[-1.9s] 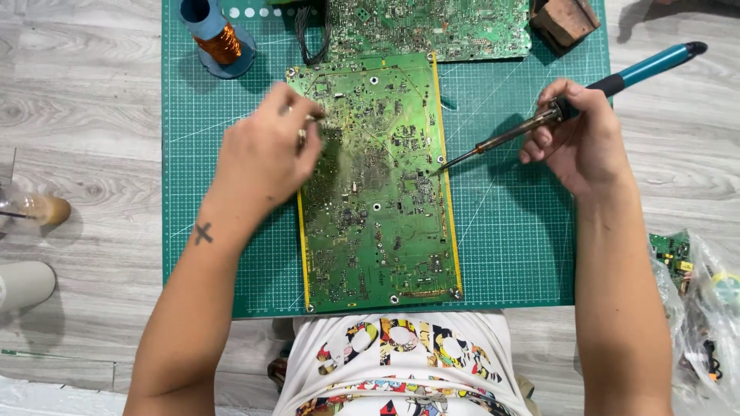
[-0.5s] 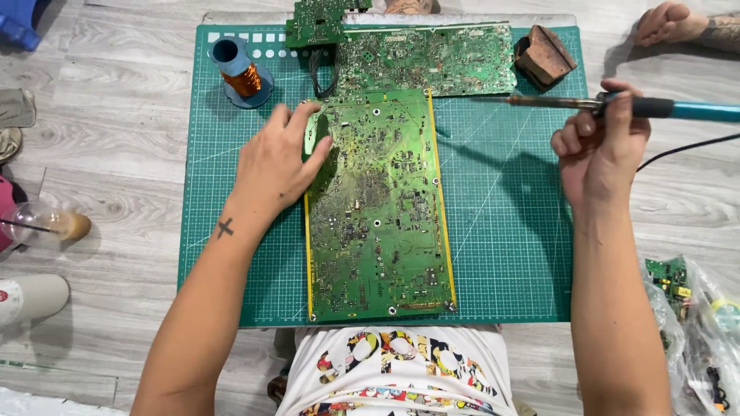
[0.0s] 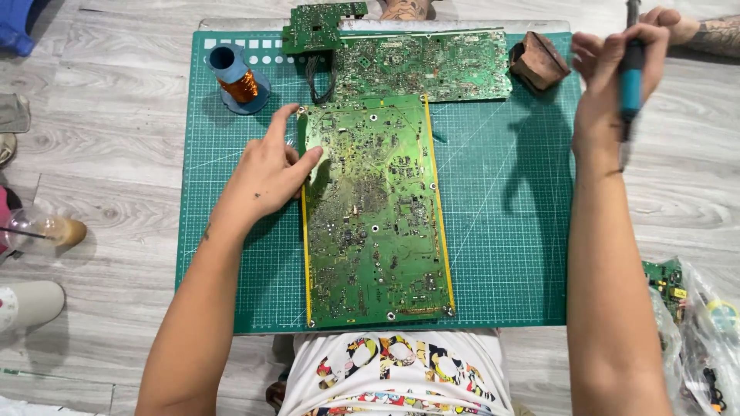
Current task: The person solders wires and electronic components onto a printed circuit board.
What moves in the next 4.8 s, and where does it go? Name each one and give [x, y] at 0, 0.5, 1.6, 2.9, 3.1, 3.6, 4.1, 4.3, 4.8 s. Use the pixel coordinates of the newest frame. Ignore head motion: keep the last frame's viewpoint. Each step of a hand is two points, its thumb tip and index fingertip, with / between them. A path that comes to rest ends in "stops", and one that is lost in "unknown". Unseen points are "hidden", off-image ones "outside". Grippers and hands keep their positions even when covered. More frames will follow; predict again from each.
teal and black soldering iron: [632, 55] [576, 63] [472, 90] [547, 76] [545, 76] [538, 86] [523, 99] [513, 100] [534, 92]
large green circuit board with yellow edges: [373, 208] [373, 206] [376, 198] [403, 137] [403, 137] [403, 137] [408, 144] [414, 160] [420, 162]
metal tweezers: hidden hidden hidden [263, 173] [263, 173] [263, 173] [263, 173] [263, 173] [273, 161]
left hand: [317, 149]/[289, 104] [302, 143]/[298, 131] [308, 127]/[312, 106] [338, 199]/[329, 195] [380, 376]/[352, 361] [362, 257]/[357, 256] [335, 148]/[333, 161] [345, 190]/[346, 203] [318, 164]/[305, 181]
right hand: [609, 32]/[615, 39] [533, 83]/[576, 52] [449, 117]/[462, 84] [526, 75]/[544, 41] [526, 75]/[541, 43] [502, 92]/[526, 76] [476, 109]/[507, 91] [471, 108]/[496, 89] [511, 89]/[518, 75]

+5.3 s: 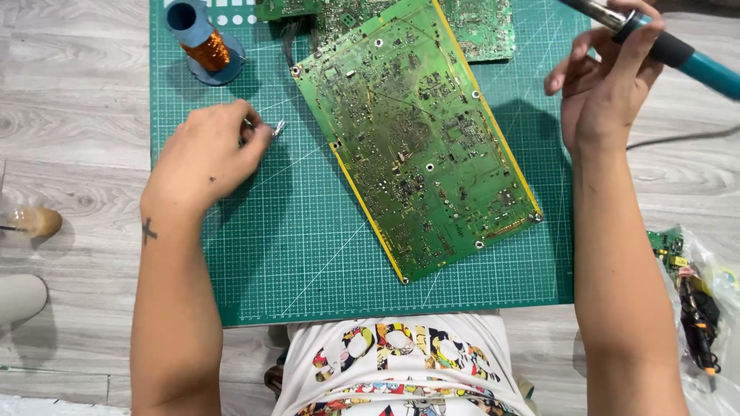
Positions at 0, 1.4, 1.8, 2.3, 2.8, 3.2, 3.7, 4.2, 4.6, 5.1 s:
teal and black soldering iron: [642, 32] [625, 47] [605, 53] [599, 56] [590, 55] [584, 64] [584, 65] [577, 69] [571, 72] [563, 74]
metal tweezers: [261, 132] hidden outside [119, 225] [157, 68] outside [239, 32] [359, 120] [368, 135] [361, 142]
blue spool of copper wire: [205, 46] [205, 46] [205, 46] [205, 46] [205, 46] [220, 49] [197, 8] [211, 35] stops
left hand: [262, 130]/[251, 126] [53, 61]/[55, 37] outside/[14, 128] [127, 197]/[125, 173] [66, 175]/[43, 186] [224, 48]/outside [273, 47]/[253, 33] [368, 136]/[372, 113] [374, 147]/[373, 133] [373, 149]/[371, 136]
right hand: [658, 38]/[612, 21] [614, 43]/[587, 61] [582, 45]/[564, 61] [577, 45]/[560, 62] [567, 46]/[550, 60] [561, 56]/[546, 69] [559, 59]/[548, 77] [555, 63]/[543, 77] [550, 71]/[537, 85] [541, 72]/[531, 87]

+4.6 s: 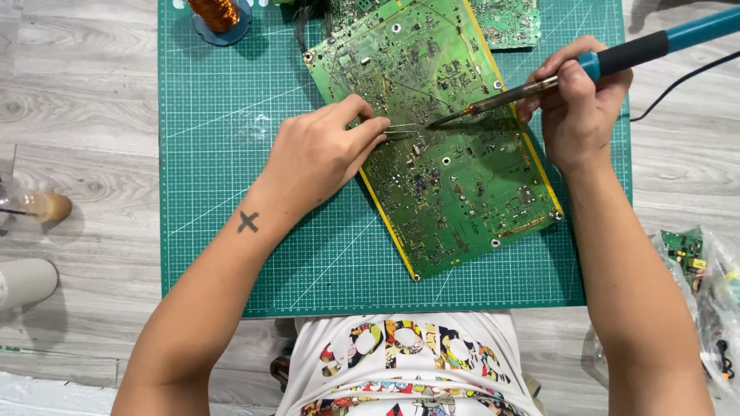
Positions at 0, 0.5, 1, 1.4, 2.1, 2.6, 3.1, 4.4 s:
teal and black soldering iron: [590, 66] [581, 68] [567, 74] stops
right hand: [568, 64]/[553, 79] [558, 66]/[546, 81] [541, 76]/[531, 87] [537, 77]/[526, 88] [537, 75]/[526, 86] [536, 77]/[527, 87] stops

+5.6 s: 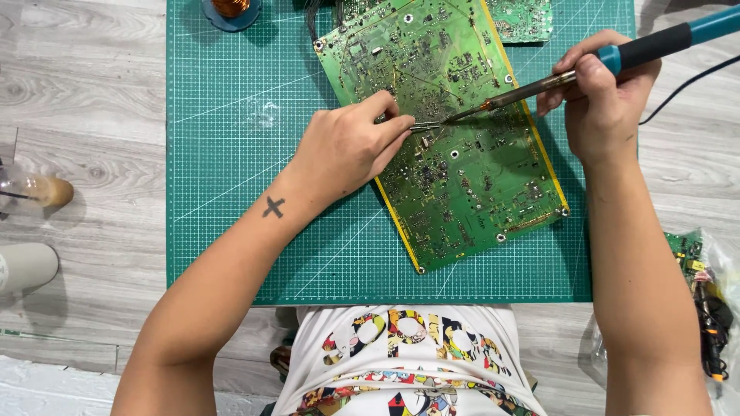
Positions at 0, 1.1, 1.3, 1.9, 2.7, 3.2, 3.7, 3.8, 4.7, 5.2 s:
metal tweezers: [413, 125] [413, 123] [412, 123] [412, 124] [410, 121] [408, 123] [409, 122] [408, 122] [408, 123] [353, 97]
left hand: [408, 135]/[407, 125] [403, 133]/[407, 123] [402, 134]/[406, 122] [402, 134]/[406, 124] [402, 131]/[402, 122] [401, 129]/[401, 121] [402, 131]/[401, 121] [401, 131]/[401, 120] [401, 132]/[401, 123] [357, 105]/[347, 97]

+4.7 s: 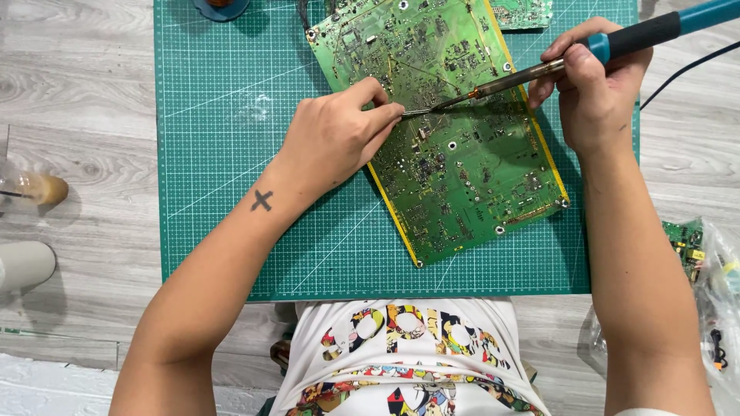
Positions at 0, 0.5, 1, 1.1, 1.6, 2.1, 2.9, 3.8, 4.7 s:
teal and black soldering iron: [599, 49] [607, 35] [588, 47] [580, 52] [574, 59] [576, 62] [618, 49] [607, 53] [602, 55]
large green circuit board with yellow edges: [437, 116] [437, 116] [425, 115] [419, 113] [412, 116] stops
metal tweezers: [404, 113] [346, 86] [343, 70] [337, 61] [333, 65] [328, 59] [412, 129] [412, 133] [412, 138]
left hand: [396, 123]/[396, 113] [350, 94]/[340, 86] [337, 79]/[332, 85] [332, 71]/[326, 79] [331, 71]/[320, 72] [324, 69]/[313, 69] [397, 143]/[405, 127] [399, 148]/[408, 132] [397, 148]/[409, 135]
right hand: [575, 53]/[562, 62] [586, 43]/[572, 61] [568, 52]/[549, 73] [558, 58]/[543, 80] [556, 63]/[535, 77] [563, 69]/[542, 84] [594, 53]/[576, 68] [582, 58]/[563, 73] [579, 61]/[559, 76]

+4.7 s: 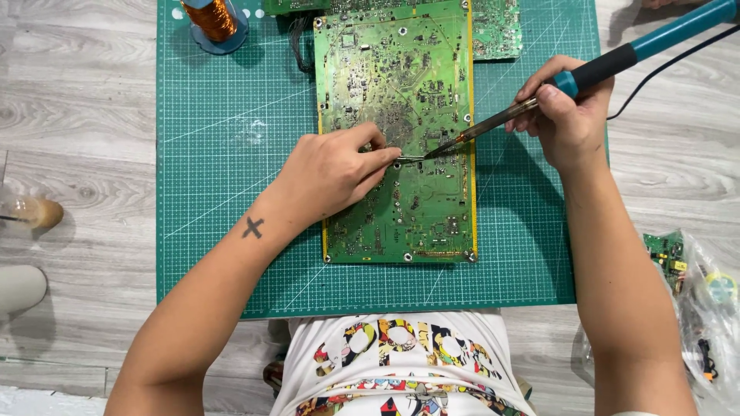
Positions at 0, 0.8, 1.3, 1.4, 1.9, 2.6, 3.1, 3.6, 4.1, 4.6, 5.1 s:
left hand: [385, 168]/[397, 155] [387, 168]/[396, 155] [387, 168]/[396, 155] [387, 168]/[395, 155] [384, 168]/[393, 155] [385, 173]/[390, 163] [391, 171]/[378, 168] [385, 168]/[389, 152] [387, 170]/[392, 156] stops

